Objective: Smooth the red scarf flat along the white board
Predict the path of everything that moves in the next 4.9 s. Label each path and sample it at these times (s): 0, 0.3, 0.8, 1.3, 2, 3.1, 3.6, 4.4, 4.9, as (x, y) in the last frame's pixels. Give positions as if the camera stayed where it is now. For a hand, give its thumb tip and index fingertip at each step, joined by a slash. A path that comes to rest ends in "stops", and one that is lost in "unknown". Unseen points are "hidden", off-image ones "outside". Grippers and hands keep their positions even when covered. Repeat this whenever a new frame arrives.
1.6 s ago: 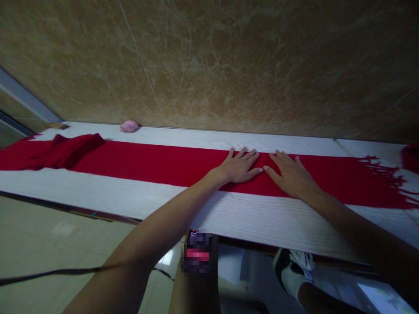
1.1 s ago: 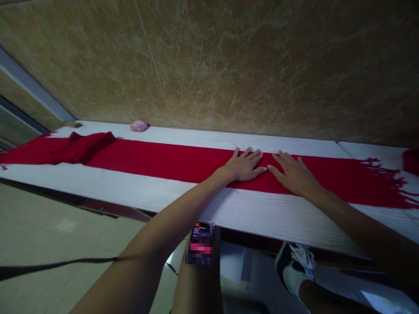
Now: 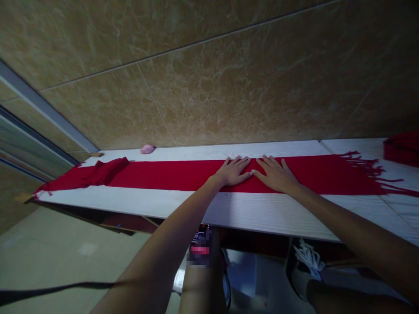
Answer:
right hand: (251, 171)/(256, 160) (252, 171)/(257, 161) (256, 168)/(255, 158) (256, 170)/(256, 160) (256, 169)/(257, 158) (257, 168)/(259, 156) (258, 171)/(258, 160) (272, 168)/(270, 159) (279, 166)/(281, 156)

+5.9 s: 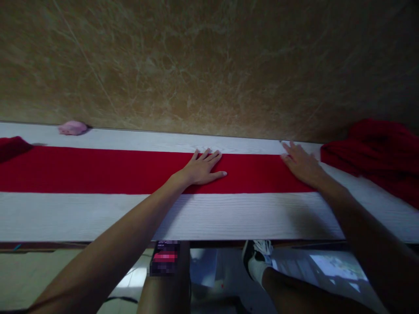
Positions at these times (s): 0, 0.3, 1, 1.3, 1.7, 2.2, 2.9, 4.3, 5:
red fringed scarf: (164, 173) (163, 173) (165, 173) (168, 173) (174, 173) (171, 172) stops
left hand: (228, 173)/(223, 156) (227, 173)/(221, 156) (227, 174)/(222, 156) (228, 173)/(222, 155) (229, 174)/(223, 155) (224, 167)/(222, 152) (190, 135)/(184, 147) (193, 137)/(183, 147) (193, 138)/(183, 147)
right hand: (279, 157)/(279, 148) (290, 149)/(289, 140) (254, 169)/(253, 158) (238, 175)/(236, 160) (239, 177)/(236, 163) (235, 171)/(233, 159) (200, 175)/(203, 159) (215, 177)/(221, 189) (217, 183)/(224, 194)

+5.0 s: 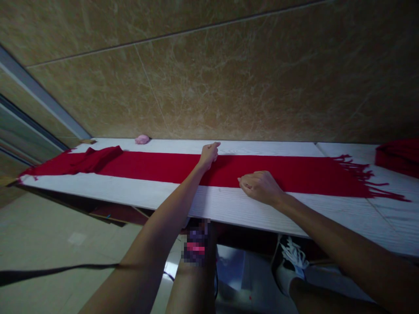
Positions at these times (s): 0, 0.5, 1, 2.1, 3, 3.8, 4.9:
right hand: (240, 179)/(247, 190) (242, 175)/(254, 186) (242, 175)/(257, 184) (240, 174)/(241, 177) stops

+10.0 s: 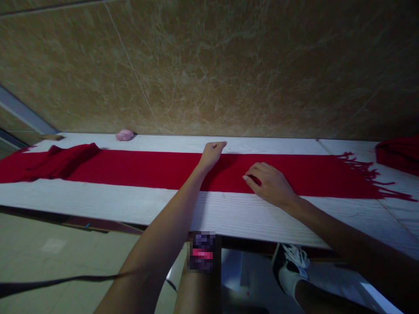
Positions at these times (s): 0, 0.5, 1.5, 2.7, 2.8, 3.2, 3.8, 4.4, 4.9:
right hand: (245, 176)/(244, 179) (244, 176)/(245, 179) (244, 176)/(245, 179) (243, 175)/(245, 178) (243, 176)/(245, 178) (245, 174)/(245, 174) (244, 175)/(246, 178) (244, 178)/(246, 177) (233, 172)/(236, 156)

